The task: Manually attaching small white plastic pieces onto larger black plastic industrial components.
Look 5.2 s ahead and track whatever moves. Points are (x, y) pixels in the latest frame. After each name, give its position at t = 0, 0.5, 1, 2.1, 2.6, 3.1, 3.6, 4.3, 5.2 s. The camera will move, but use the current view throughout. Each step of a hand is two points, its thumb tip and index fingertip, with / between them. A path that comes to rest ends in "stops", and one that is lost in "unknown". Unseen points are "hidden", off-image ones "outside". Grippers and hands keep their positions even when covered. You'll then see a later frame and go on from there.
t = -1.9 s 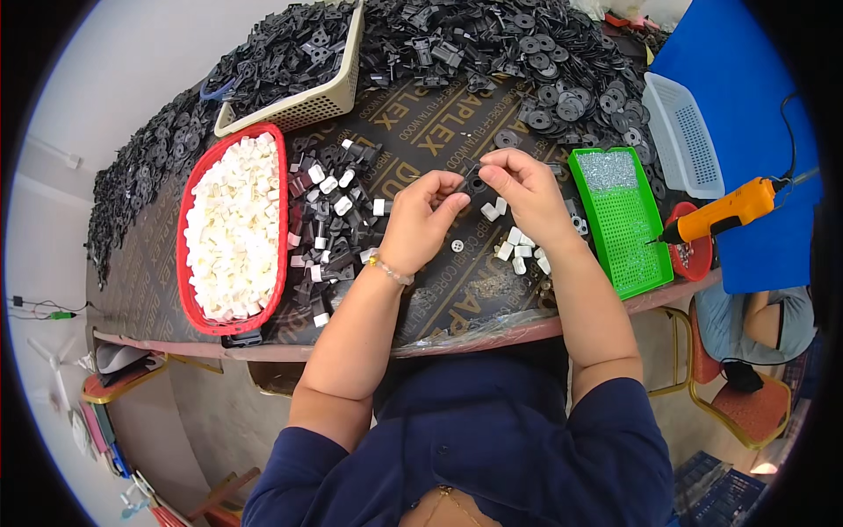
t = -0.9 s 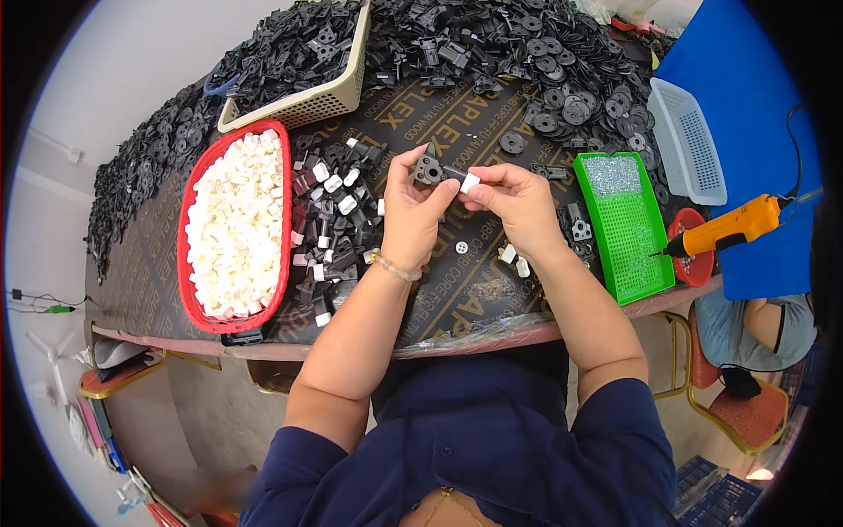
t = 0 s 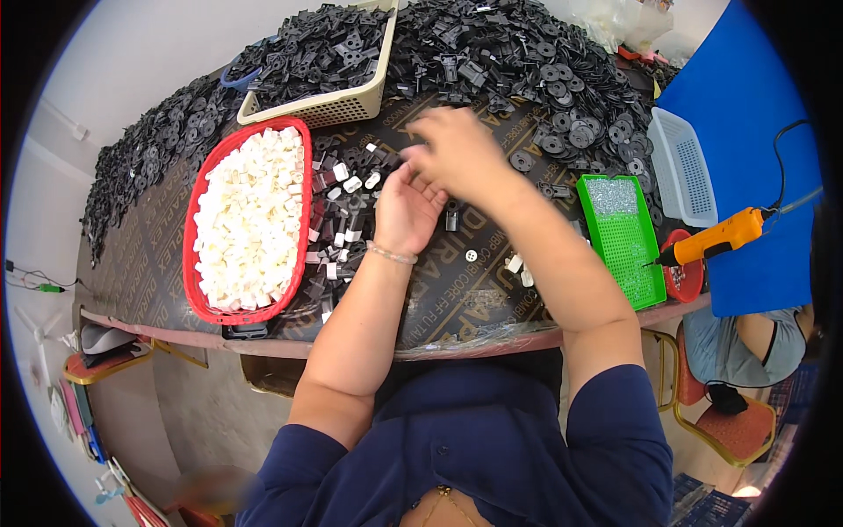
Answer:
black plastic bracket: (452, 217) (461, 204) (450, 190) (448, 212) (449, 215) (450, 218) (457, 206) (454, 208) (434, 212)
black plastic bracket: hidden hidden hidden (471, 183) (476, 184) (476, 188) (489, 176) (488, 190) (445, 172)
left hand: (400, 165)/(422, 154) (465, 210)/(455, 177) (451, 202)/(450, 179) (455, 184)/(457, 168) (455, 184)/(460, 166) (460, 187)/(462, 179) (479, 201)/(480, 178) (480, 211)/(474, 202) (439, 179)/(445, 174)
right hand: (415, 154)/(419, 131) (538, 180)/(543, 166) (541, 135)/(541, 125) (481, 200)/(472, 168) (484, 192)/(486, 159) (477, 200)/(482, 165) (492, 188)/(496, 156) (497, 187)/(494, 179) (512, 230)/(517, 218)

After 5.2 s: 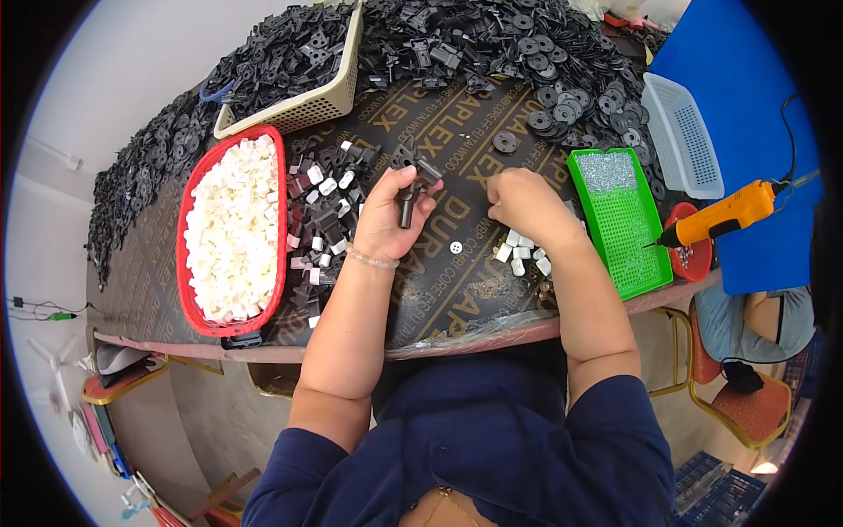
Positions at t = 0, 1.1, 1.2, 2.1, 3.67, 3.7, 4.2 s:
black plastic bracket: (407, 207) (433, 214) (440, 218) (361, 158) (438, 174) stops
black plastic bracket: (416, 163) (455, 160) (452, 156) hidden hidden hidden hidden
small white plastic cap: hidden hidden hidden hidden (513, 231) (512, 225) (461, 201)
left hand: (409, 171)/(417, 165) (430, 172)/(457, 178) (427, 171)/(454, 180) (343, 155)/(340, 140) (435, 176)/(429, 154) stops
right hand: (497, 216)/(502, 202) (444, 202)/(448, 141) (441, 198)/(448, 143) (439, 217)/(431, 194) (516, 244)/(510, 229) (514, 238)/(509, 226) (463, 199)/(466, 177)

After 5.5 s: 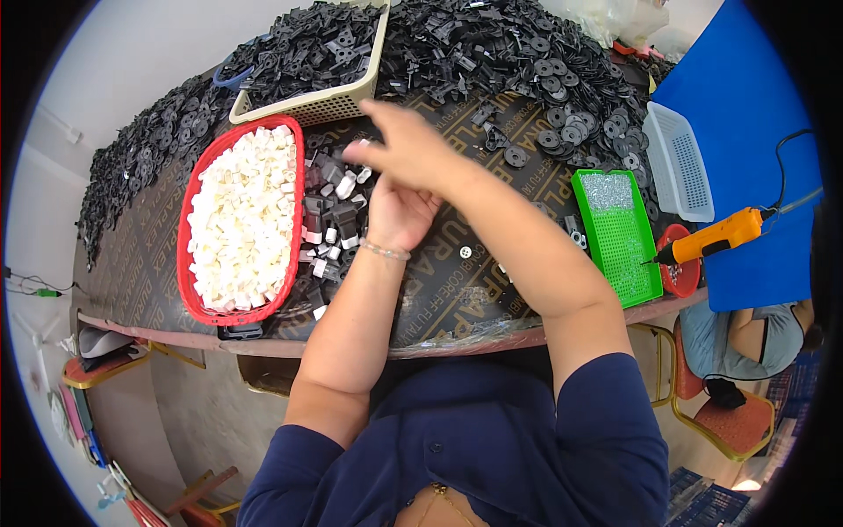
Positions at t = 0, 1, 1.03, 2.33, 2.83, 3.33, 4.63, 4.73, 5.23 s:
black plastic bracket: hidden (484, 113) (484, 113) (484, 113) (484, 113) (488, 109) (467, 174) (463, 176) (476, 175)
black plastic disc: (515, 157) (522, 169) (522, 170) (537, 193) (537, 193) (537, 193) (537, 193) (537, 193) hidden
left hand: (396, 159)/(419, 149) (417, 165)/(434, 156) (417, 165)/(434, 157) (442, 174)/(454, 166) (444, 178)/(455, 171) (440, 177)/(445, 165) (436, 176)/(438, 162) (438, 177)/(445, 161) (460, 190)/(464, 167)
right hand: (352, 152)/(369, 104) (516, 176)/(520, 158) (516, 177)/(519, 159) (564, 206)/(568, 191) (556, 194)/(548, 170) (476, 119)/(495, 109) (466, 203)/(476, 146) (462, 209)/(469, 149) (471, 192)/(472, 151)

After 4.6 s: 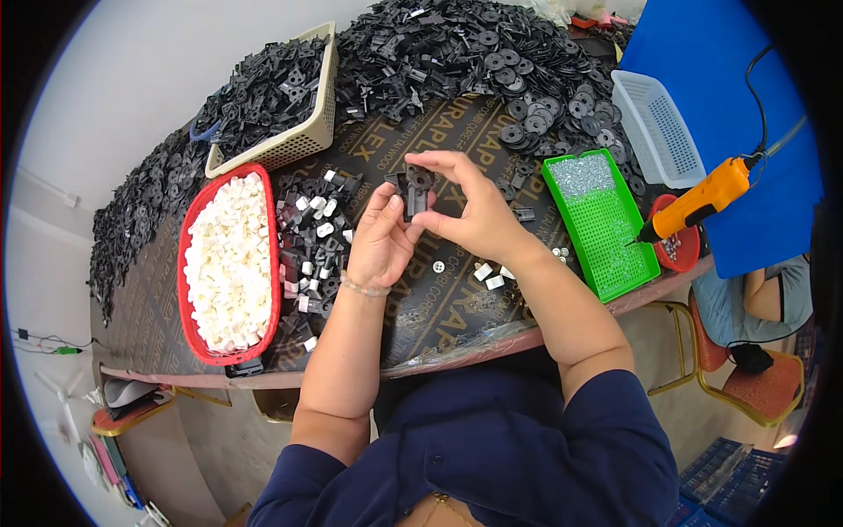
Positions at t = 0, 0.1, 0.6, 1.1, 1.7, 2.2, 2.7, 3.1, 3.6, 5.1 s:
black plastic bracket: (415, 192) (411, 196) (425, 191) (436, 203) (392, 192) (386, 194) (408, 192) (318, 226) hidden hidden
small white plastic cap: hidden hidden hidden hidden (432, 214) (426, 200) (424, 206) (327, 251) (318, 257) hidden
left hand: (394, 198)/(395, 183) (396, 198)/(401, 181) (419, 207)/(421, 182) (431, 215)/(432, 202) (402, 199)/(384, 176) (400, 197)/(381, 183) (402, 197)/(398, 184) (365, 198)/(410, 189) (404, 194)/(417, 187) (413, 204)/(390, 166)
right hand: (422, 220)/(421, 161) (420, 227)/(414, 166) (428, 208)/(422, 167) (443, 195)/(446, 190) (441, 229)/(439, 218) (426, 202)/(421, 196) (417, 214)/(417, 174) (324, 263)/(320, 203) (483, 159)/(484, 156) (419, 177)/(411, 177)

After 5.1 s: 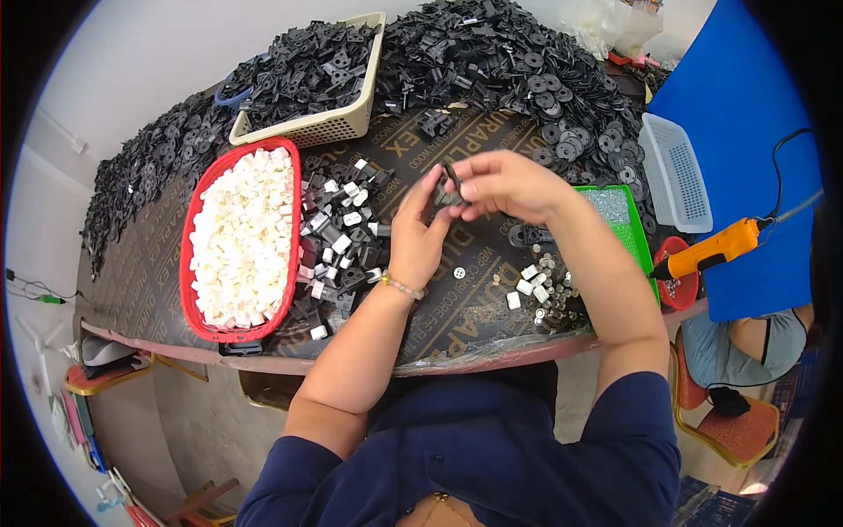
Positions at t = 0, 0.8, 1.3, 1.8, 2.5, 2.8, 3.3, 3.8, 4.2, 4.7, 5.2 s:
black plastic bracket: (449, 188) (463, 207) (278, 52) hidden hidden hidden hidden hidden hidden hidden hidden
black plastic bracket: hidden hidden hidden (439, 139) (476, 212) (471, 211) (470, 215) (472, 216) (479, 217) (457, 194) (437, 203)
left hand: (445, 208)/(429, 167) (448, 204)/(465, 221) (410, 189)/(451, 194) (429, 196)/(434, 184) (456, 214)/(471, 203) (452, 212)/(459, 195) (450, 216)/(458, 203) (453, 219)/(465, 206) (472, 232)/(475, 213) (454, 215)/(457, 210) (449, 208)/(434, 187)
right hand: (461, 183)/(450, 182) (471, 221)/(467, 199) (308, 66)/(307, 54) (446, 149)/(440, 138) (481, 221)/(475, 202) (481, 226)/(472, 195) (478, 228)/(480, 190) (478, 230)/(477, 191) (489, 216)/(484, 202) (507, 237)/(522, 235) (489, 230)/(483, 218)

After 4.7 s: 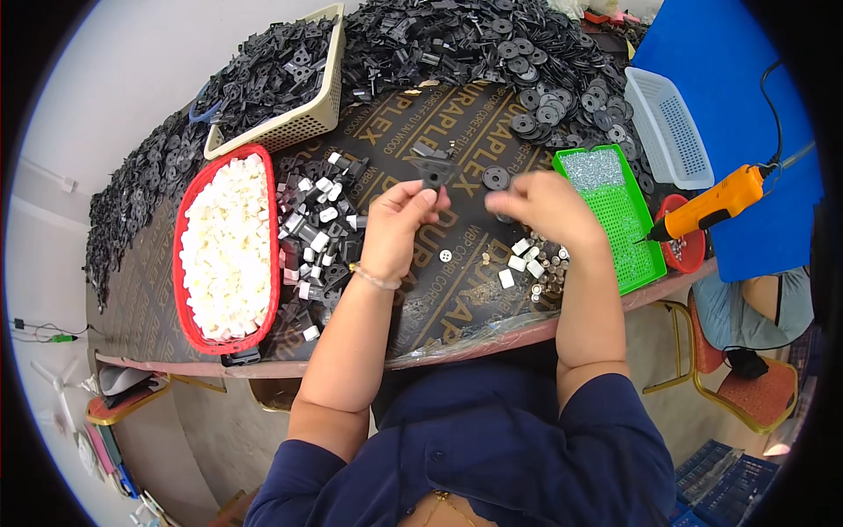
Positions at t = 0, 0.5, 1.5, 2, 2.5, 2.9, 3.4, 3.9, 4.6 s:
black plastic bracket: (433, 174) (412, 186) (420, 194) (425, 204) (297, 198) hidden hidden hidden hidden
small white plastic cap: hidden (468, 200) (457, 186) (454, 219) (301, 225) hidden hidden hidden hidden
black plastic bracket: (429, 152) (429, 152) (429, 152) (429, 152) (429, 152) (402, 148) (422, 186) (438, 192) (443, 202)
black plastic disc: (495, 178) (495, 178) (495, 178) (495, 178) (495, 178) (495, 178) (495, 178) (466, 186) (454, 189)
left hand: (432, 196)/(436, 190) (424, 190)/(407, 169) (436, 199)/(411, 173) (440, 214)/(408, 152) (378, 181)/(413, 167) (396, 181)/(398, 161) (443, 205)/(424, 160) (436, 194)/(434, 168) (434, 199)/(444, 182)
right hand: (492, 213)/(508, 209) (471, 208)/(464, 195) (457, 193)/(458, 176) (445, 231)/(438, 182) (303, 243)/(302, 176) (400, 151)/(407, 126) (494, 203)/(492, 173) (482, 196)/(458, 171) (461, 210)/(454, 172)

